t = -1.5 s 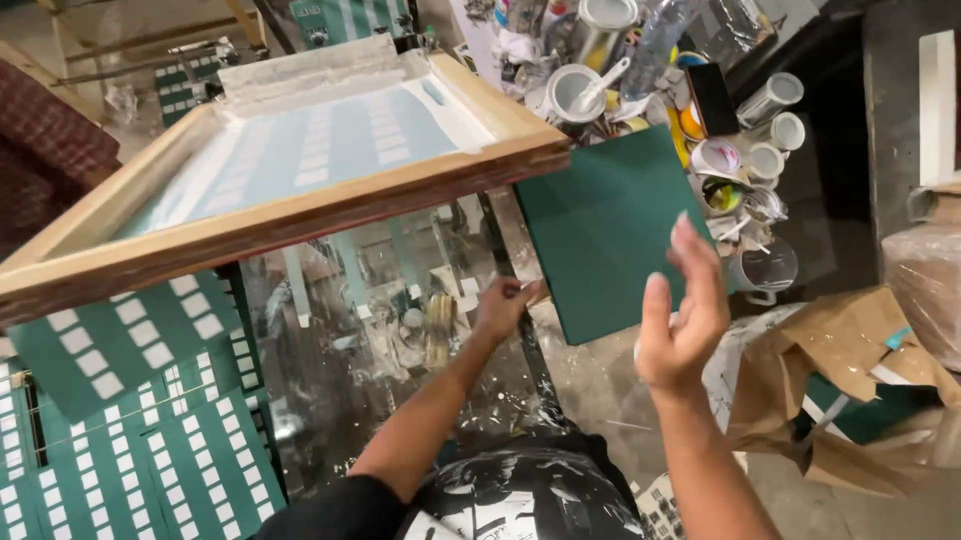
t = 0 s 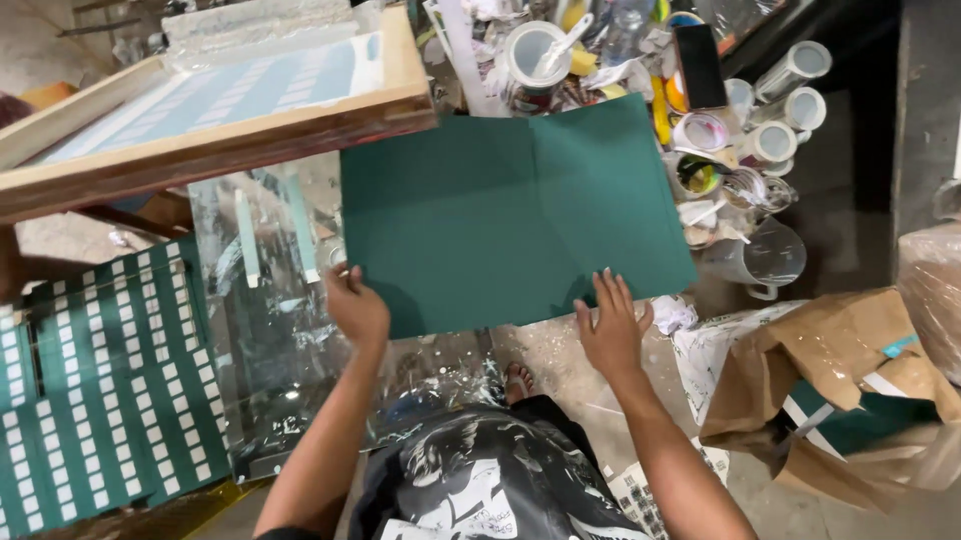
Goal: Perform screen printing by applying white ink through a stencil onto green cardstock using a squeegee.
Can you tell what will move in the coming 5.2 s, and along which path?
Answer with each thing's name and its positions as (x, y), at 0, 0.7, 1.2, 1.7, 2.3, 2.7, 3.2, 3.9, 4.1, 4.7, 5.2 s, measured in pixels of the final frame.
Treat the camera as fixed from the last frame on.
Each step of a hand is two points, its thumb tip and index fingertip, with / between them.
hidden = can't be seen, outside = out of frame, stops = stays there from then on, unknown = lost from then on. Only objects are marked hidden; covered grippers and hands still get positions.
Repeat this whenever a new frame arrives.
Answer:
wooden screen printing frame: (210, 105) (210, 105) (210, 105) (210, 105) (153, 83) (31, 12) (199, 98) (219, 117) (224, 110) (255, 133) (255, 123)
ink-covered squeegee: (258, 27) (258, 27) (258, 27) (258, 27) (258, 27) (258, 27) (253, 11) (253, 101) (263, 172) (260, 210) (194, 71)
green cardstock sheet: (447, 225) (338, 293) (320, 315) (334, 306) (326, 242) stops
left hand: (351, 267)/(347, 266) (371, 253)/(361, 234) (440, 276)/(434, 239) (424, 300)/(415, 247) outside (129, 256)/(15, 258) (219, 301)/(159, 294) (217, 303)/(154, 295) (223, 292)/(156, 283) (238, 299)/(171, 294) (226, 304)/(166, 299)
right hand: (582, 306)/(600, 278) (563, 420)/(568, 408) (597, 480)/(610, 474) (622, 457)/(634, 447) (642, 168)/(645, 143) outside (267, 35)/(257, 17) (292, 119)/(278, 110) (303, 189)/(288, 179) (308, 248)/(306, 225) (293, 129)/(288, 100)

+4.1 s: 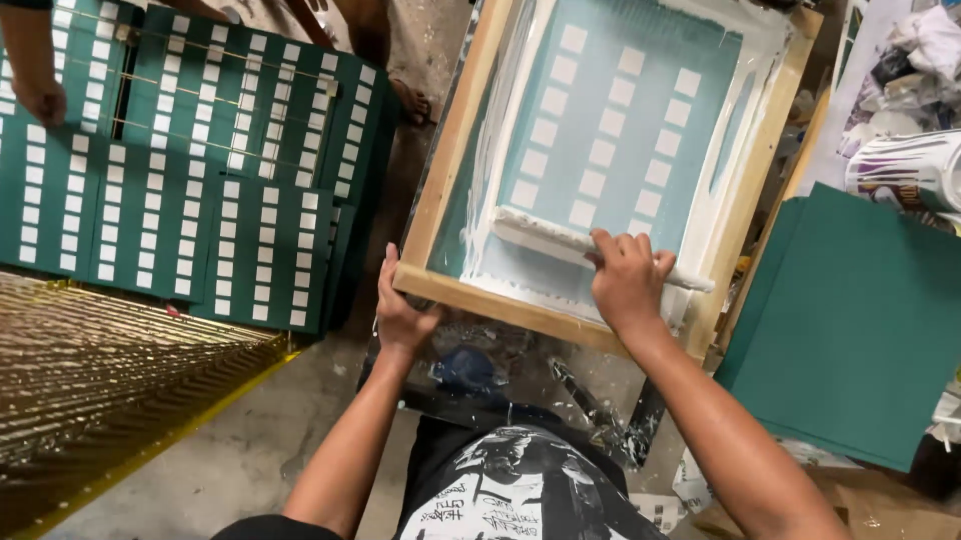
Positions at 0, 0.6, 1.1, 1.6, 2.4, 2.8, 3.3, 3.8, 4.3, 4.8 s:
wooden screen printing frame: (604, 150) (598, 162) (606, 160) (598, 146) (671, 162) (733, 98) stops
ink-covered squeegee: (601, 249) (574, 278) (632, 127) outside (735, 28) hidden hidden hidden hidden hidden
green cardstock sheet: (848, 322) (848, 322) (848, 322) (848, 322) (848, 322) (848, 322) (811, 306) (783, 320) (540, 272) (514, 290)
left hand: (452, 299)/(393, 260) (452, 298)/(393, 265) (448, 310)/(396, 281) (454, 323)/(396, 293) (453, 322)/(290, 234) (639, 286)/(600, 266) (701, 332)/(684, 327) (668, 332)/(663, 317) (462, 242)/(463, 228) (632, 307)/(637, 275)
right hand: (601, 253)/(593, 233) (558, 301)/(569, 277) (609, 145)/(632, 114) (628, 17)/outside outside/(960, 405) (743, 495)/(744, 493) (735, 508)/(738, 505) (818, 458)/(854, 456) (816, 457)/(850, 455) outside

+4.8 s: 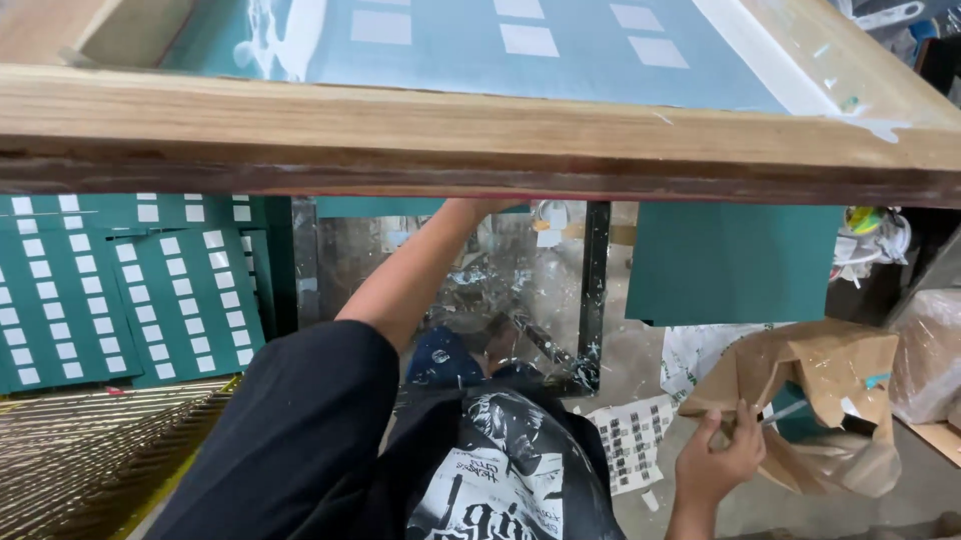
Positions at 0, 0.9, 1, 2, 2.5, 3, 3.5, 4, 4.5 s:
wooden screen printing frame: (503, 60) (503, 60) (503, 60) outside outside outside (456, 0) (472, 12) outside
ink-covered squeegee: hidden hidden hidden outside outside (421, 35) (431, 114) outside outside
green cardstock sheet: (413, 207) (415, 147) (417, 132) hidden hidden hidden hidden hidden hidden
left hand: (535, 194)/(533, 160) (533, 224)/(543, 113) (505, 165)/(441, 87) (364, 208)/(282, 163) (354, 206)/(287, 171) (359, 204)/(291, 175) (377, 203)/(294, 178) (356, 214)/(294, 182) (349, 216)/(285, 186)
right hand: (714, 413)/(741, 404) (700, 374)/(728, 355) (694, 352)/(724, 329) outside outside (493, 110)/(484, 90) (474, 175)/(479, 140) (489, 10)/outside outside

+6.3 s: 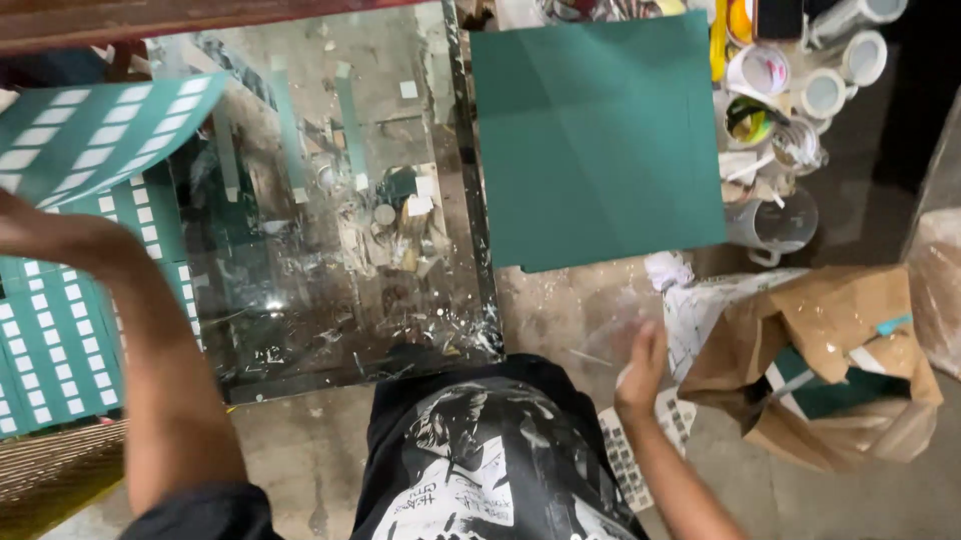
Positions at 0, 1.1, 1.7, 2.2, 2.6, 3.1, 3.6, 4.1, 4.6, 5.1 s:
wooden screen printing frame: (150, 15) (150, 15) (150, 15) (150, 15) (150, 15) outside outside outside outside outside
ink-covered squeegee: hidden hidden hidden hidden outside outside outside outside (262, 16) (275, 81)
green cardstock sheet: (598, 143) (304, 203) (316, 213) (324, 219) (277, 166) stops
right hand: (652, 328)/(634, 323) (571, 394)/(561, 407) (592, 519)/(594, 504) (591, 461)/(588, 452) unknown

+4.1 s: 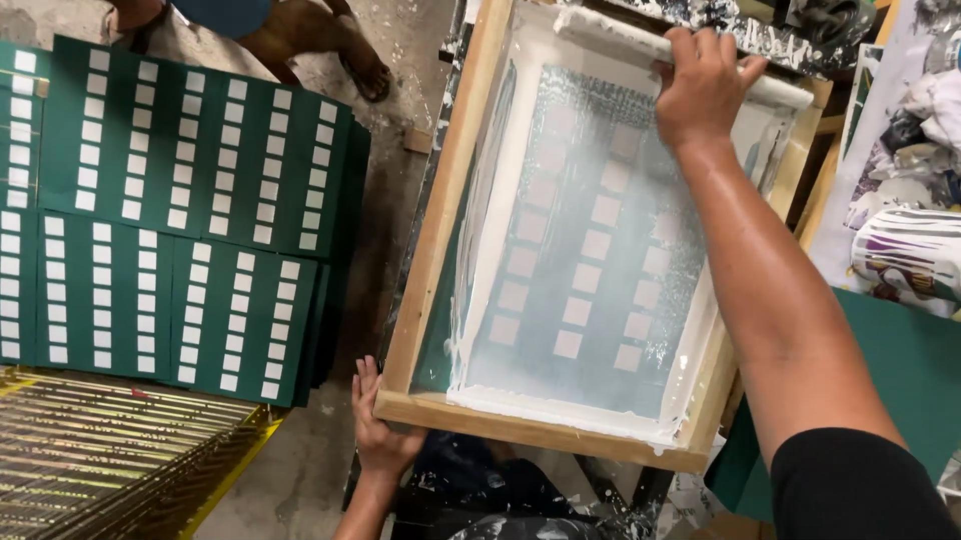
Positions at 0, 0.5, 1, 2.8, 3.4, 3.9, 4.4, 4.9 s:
wooden screen printing frame: (598, 233) (596, 268) (587, 304) outside outside outside stops
ink-covered squeegee: (683, 57) (604, 353) (572, 382) hidden hidden hidden hidden hidden
green cardstock sheet: (893, 382) (893, 382) (893, 382) (893, 382) (778, 374) (788, 406) (729, 440) (504, 354)
left hand: (430, 406)/(379, 376) (439, 390)/(382, 363) (447, 382)/(385, 357) outside (700, 428)/(670, 414) (697, 436)/(678, 425) (606, 427)/(602, 413) (418, 311)/(407, 303)
right hand: (677, 63)/(677, 46) (597, 350)/(595, 330) (552, 393)/(568, 366) outside outside outside outside outside

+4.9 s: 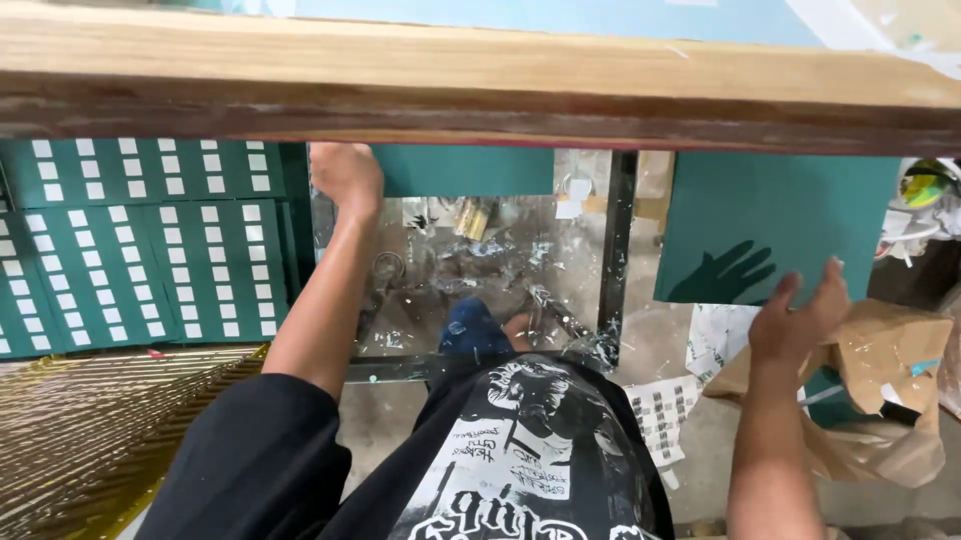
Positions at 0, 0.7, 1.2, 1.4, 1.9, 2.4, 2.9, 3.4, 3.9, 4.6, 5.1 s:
wooden screen printing frame: (480, 60) (480, 60) (480, 60) (480, 60) outside outside outside outside outside outside outside
ink-covered squeegee: hidden hidden hidden hidden outside outside outside (509, 44) (496, 80) outside outside
green cardstock sheet: (458, 170) (445, 144) (435, 125) (444, 80) hidden hidden hidden hidden hidden hidden hidden
left hand: (354, 133)/(341, 126) (564, 187)/(558, 132) (566, 161)/(544, 66) (297, 38)/outside (335, 136)/(184, 31) (361, 142)/(307, 110) (363, 156)/(308, 121) (367, 160)/(300, 123) (374, 163)/(305, 135) (366, 173)/(305, 148) (370, 166)/(305, 135)
right hand: (787, 280)/(826, 266) (729, 267)/(762, 248) (777, 348)/(816, 328) (861, 309)/(913, 290) outside outside outside (520, 75)/(504, 50) (487, 121)/(495, 88) outside outside

